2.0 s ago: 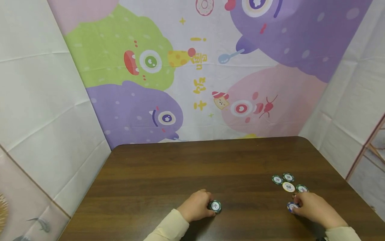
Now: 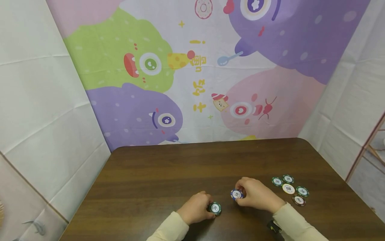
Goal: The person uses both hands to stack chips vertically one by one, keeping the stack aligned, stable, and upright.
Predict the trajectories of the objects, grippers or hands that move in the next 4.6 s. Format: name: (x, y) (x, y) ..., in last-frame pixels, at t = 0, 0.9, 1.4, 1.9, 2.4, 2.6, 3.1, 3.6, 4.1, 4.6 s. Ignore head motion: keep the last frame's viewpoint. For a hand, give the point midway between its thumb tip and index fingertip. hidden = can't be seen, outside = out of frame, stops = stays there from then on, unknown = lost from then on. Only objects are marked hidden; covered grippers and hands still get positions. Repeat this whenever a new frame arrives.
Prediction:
blue poker chip: (237, 195) (217, 203) (216, 206) stops
right hand: (232, 191) (215, 200) (213, 202) (213, 204) (213, 204) (212, 204) (215, 199) (233, 185) (256, 181) (278, 185)

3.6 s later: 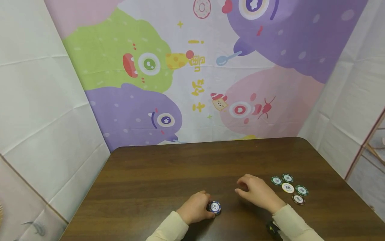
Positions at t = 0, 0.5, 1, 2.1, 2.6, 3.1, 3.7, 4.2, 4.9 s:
brown poker chip: (298, 199) hidden hidden (298, 198) (297, 198) (296, 198) (274, 189) (251, 188) (220, 199)
right hand: (232, 184) (256, 181) (278, 184) (289, 196) (292, 196) (291, 196) (267, 187) (245, 185) (217, 196)

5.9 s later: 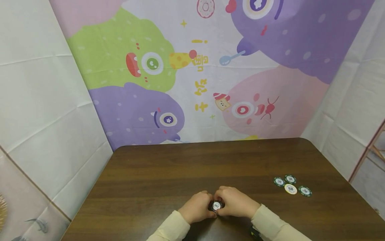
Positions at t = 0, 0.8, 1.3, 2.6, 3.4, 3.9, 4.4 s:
right hand: (214, 202) (213, 203) (213, 202) (264, 183) (299, 186) unknown

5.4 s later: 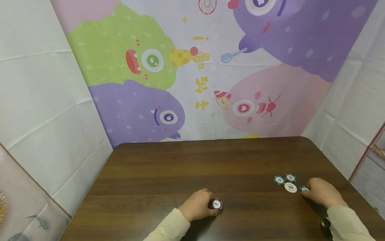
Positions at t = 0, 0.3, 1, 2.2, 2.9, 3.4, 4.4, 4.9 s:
green poker chip: (305, 189) (305, 189) (281, 180) (224, 193) (218, 199) (215, 203) stops
right hand: (299, 189) (299, 188) (273, 177) (220, 190) (214, 196) (212, 200) stops

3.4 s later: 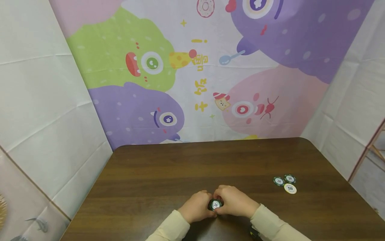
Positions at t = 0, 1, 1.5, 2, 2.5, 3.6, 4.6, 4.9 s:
right hand: (212, 201) (213, 201) (212, 201) (221, 192) (246, 182) (284, 186) stops

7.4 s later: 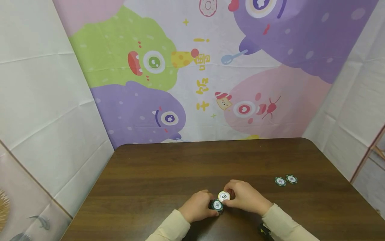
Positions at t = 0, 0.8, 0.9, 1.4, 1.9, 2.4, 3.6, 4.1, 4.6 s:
white and yellow poker chip: (224, 197) (218, 201) stops
right hand: (221, 194) (215, 199) (215, 199) (214, 200) (214, 201) (214, 201) (260, 179) (272, 177) (276, 180)

